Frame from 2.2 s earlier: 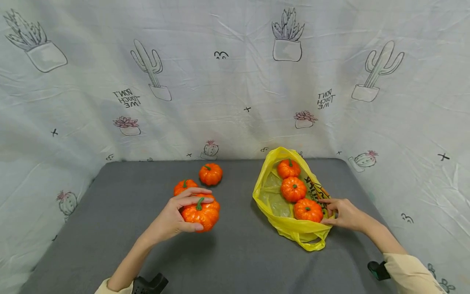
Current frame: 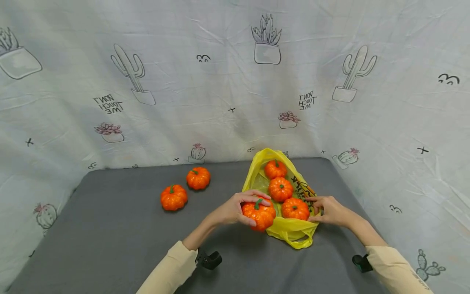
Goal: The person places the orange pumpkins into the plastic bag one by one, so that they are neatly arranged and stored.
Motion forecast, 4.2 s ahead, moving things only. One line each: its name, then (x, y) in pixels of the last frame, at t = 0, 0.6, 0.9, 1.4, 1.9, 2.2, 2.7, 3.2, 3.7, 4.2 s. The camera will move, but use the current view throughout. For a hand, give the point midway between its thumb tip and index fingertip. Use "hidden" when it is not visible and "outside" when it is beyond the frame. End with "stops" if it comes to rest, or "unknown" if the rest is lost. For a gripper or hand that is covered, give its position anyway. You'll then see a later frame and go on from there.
orange pumpkin: (258, 213) (267, 190) (266, 183) (269, 176) (260, 174) stops
left hand: (263, 216) (271, 191) (270, 182) (274, 174) (263, 170) (262, 170) (261, 174) stops

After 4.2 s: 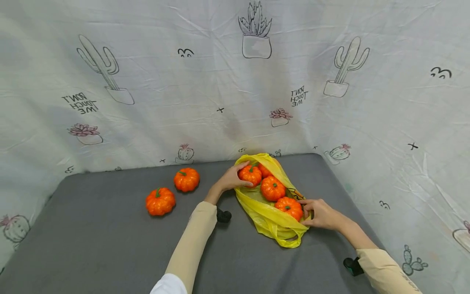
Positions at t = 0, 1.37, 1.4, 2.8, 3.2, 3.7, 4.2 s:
left hand: (250, 173) (245, 172) (245, 172) (222, 198) (221, 208) (216, 227) (204, 240)

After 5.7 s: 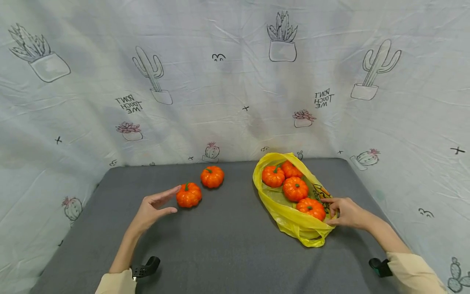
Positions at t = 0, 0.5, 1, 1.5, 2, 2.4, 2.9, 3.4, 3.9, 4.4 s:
orange pumpkin: (189, 195) (189, 195) (189, 195) (189, 195) (190, 196) (193, 196) (194, 198) (192, 186) (199, 188) (210, 196)
left hand: (174, 201) (173, 198) (172, 188) (183, 185) (192, 191) (195, 196) (197, 198) (195, 183) (201, 184) (214, 194)

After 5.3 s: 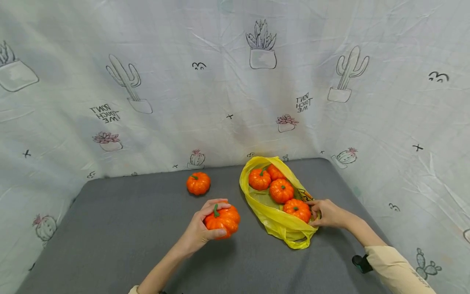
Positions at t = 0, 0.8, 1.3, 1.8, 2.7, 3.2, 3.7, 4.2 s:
orange pumpkin: (222, 221) (238, 226) (241, 219) (247, 214) (265, 201) (268, 192) stops
left hand: (228, 221) (245, 226) (247, 218) (253, 214) (269, 202) (274, 191) (271, 189) (269, 189)

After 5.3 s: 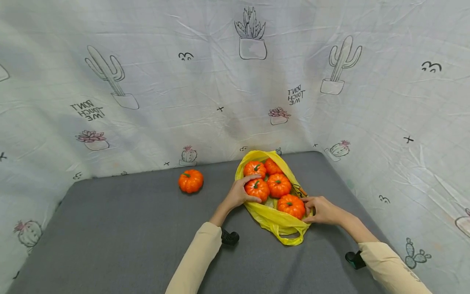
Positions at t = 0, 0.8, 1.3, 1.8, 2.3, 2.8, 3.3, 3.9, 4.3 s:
left hand: (260, 189) (259, 187) (257, 186) (250, 175) (218, 172) (200, 179) (182, 183) (169, 186) (166, 190)

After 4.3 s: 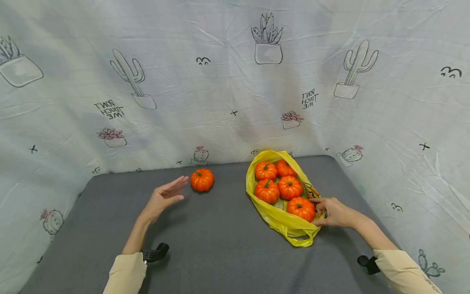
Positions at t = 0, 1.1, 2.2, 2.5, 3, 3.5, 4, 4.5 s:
orange pumpkin: (202, 180) (202, 180) (203, 181) (205, 180) (206, 178) (207, 178) (213, 182) (228, 189)
left hand: (179, 188) (184, 177) (202, 177) (207, 178) (208, 174) (210, 174) (218, 177) (234, 186)

